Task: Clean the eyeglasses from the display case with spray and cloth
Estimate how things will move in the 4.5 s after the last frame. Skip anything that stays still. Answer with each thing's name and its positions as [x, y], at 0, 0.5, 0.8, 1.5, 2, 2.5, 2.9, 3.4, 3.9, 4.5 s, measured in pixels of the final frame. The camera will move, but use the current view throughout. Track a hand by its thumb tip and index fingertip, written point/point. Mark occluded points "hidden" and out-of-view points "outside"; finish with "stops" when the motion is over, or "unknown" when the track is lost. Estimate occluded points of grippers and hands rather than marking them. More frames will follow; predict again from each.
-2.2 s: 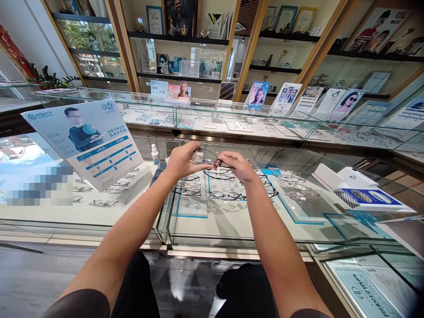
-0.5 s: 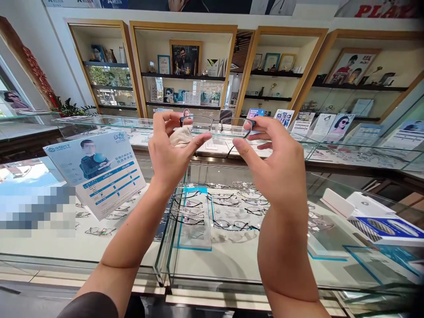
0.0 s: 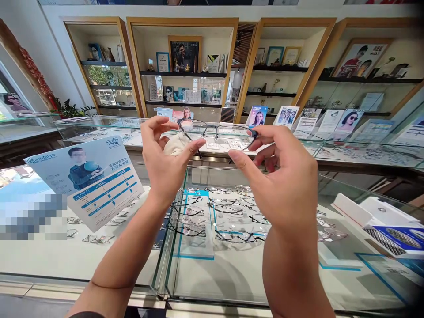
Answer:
beige cleaning cloth: [176, 145] [170, 151] [169, 151] [177, 149] [177, 149] [176, 149] stops
left hand: [205, 142]/[175, 119] [206, 149]/[183, 122] [203, 150]/[187, 124] [206, 146]/[189, 122] [209, 145]/[186, 120] [212, 148]/[182, 121] [210, 147]/[179, 120] [211, 147]/[179, 122] stops
right hand: [232, 151]/[246, 131] [244, 148]/[252, 121] [247, 149]/[257, 122] [245, 148]/[259, 116] [244, 152]/[262, 115] [244, 151]/[257, 120] [240, 151]/[251, 122] stops

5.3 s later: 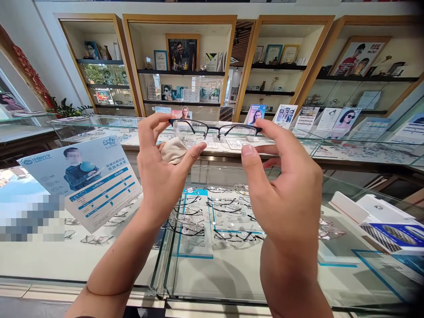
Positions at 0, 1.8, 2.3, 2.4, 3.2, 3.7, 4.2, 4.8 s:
left hand: [208, 147]/[178, 118] [207, 148]/[178, 116] [203, 147]/[171, 111] [203, 147]/[171, 111] [206, 147]/[173, 117] [210, 148]/[178, 114] stops

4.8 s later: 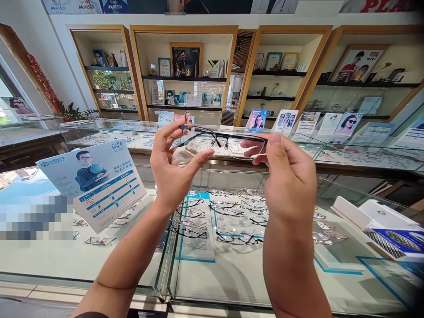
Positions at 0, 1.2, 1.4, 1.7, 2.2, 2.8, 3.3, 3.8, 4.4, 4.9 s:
black half-rim eyeglasses: [222, 140] [207, 198] [216, 197] [223, 210] [226, 220] hidden hidden hidden hidden hidden
beige cleaning cloth: [184, 156] [172, 215] hidden [146, 227] [167, 195] hidden hidden hidden hidden [138, 237]
small white spray bottle: hidden hidden hidden hidden hidden hidden [154, 185] [161, 188] stops
left hand: [214, 152]/[187, 124] [214, 182]/[224, 175] [205, 184]/[208, 184] [174, 185]/[172, 188] [170, 191]/[169, 193] [163, 189]/[155, 177] [164, 190]/[159, 187] [163, 191]/[158, 190] [169, 190]/[160, 183] [177, 212]/[167, 212]
right hand: [272, 135]/[247, 141] [218, 191]/[211, 193] [218, 193]/[216, 194] [229, 207]/[228, 211] [232, 220]/[231, 222] [228, 203]/[227, 205] [230, 207]/[227, 209] [229, 209]/[227, 211] [229, 194]/[229, 194] [227, 194]/[225, 194]

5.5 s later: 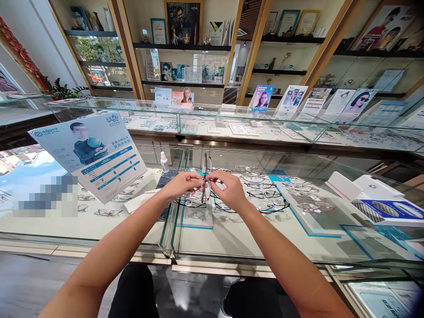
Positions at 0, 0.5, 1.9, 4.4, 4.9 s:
thin metal-frame eyeglasses: [206, 177] [207, 179] [216, 171] [237, 163] [237, 163]
left hand: [207, 182]/[205, 185] [207, 180]/[203, 183] [204, 180]/[209, 172] unknown
right hand: [210, 181]/[204, 183] [209, 177]/[210, 181] [222, 172]/[222, 175] [240, 160]/[242, 165] [240, 160]/[242, 166]

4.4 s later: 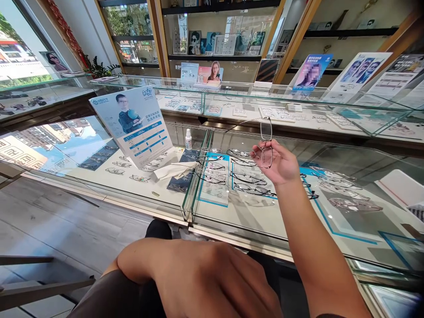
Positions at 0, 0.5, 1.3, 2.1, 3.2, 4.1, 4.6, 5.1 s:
thin metal-frame eyeglasses: [266, 143] [266, 143] [270, 143] [262, 140] [238, 145] [231, 147] [240, 144] [242, 145]
beige cleaning cloth: [175, 170] [175, 170] [187, 162] [178, 129] [198, 162] [201, 168] [200, 152] [188, 146]
small white spray bottle: [188, 140] [188, 140] [188, 140] [188, 140] [202, 141] [212, 150] [197, 132] [183, 130]
right hand: [270, 141]/[272, 146] [270, 141]/[272, 146] [274, 141]/[275, 145] [267, 139]/[267, 141] [241, 146]/[242, 150] [230, 149]/[231, 154] [240, 145]/[242, 149] [242, 144]/[244, 148]

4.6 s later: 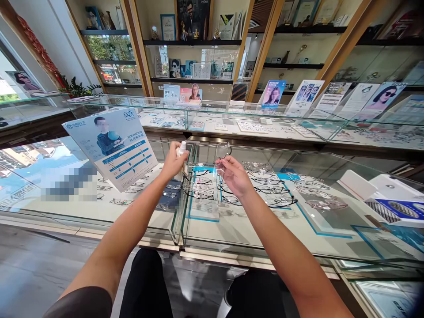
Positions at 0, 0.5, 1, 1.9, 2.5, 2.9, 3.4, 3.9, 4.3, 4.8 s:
beige cleaning cloth: [185, 169] [174, 162] [171, 168] [165, 148] [187, 166] [196, 173] [199, 172] [211, 179] [209, 181] [212, 192]
small white spray bottle: [182, 150] [167, 148] [171, 154] [176, 156] stops
left hand: [188, 152]/[183, 150] [173, 144]/[172, 147] [175, 153]/[173, 154] [170, 148]/[162, 144] [193, 156]/[195, 156] [190, 153]/[188, 160] [195, 152]/[195, 155] [211, 171]/[215, 167] [209, 168]/[212, 167] [214, 168]/[207, 180]

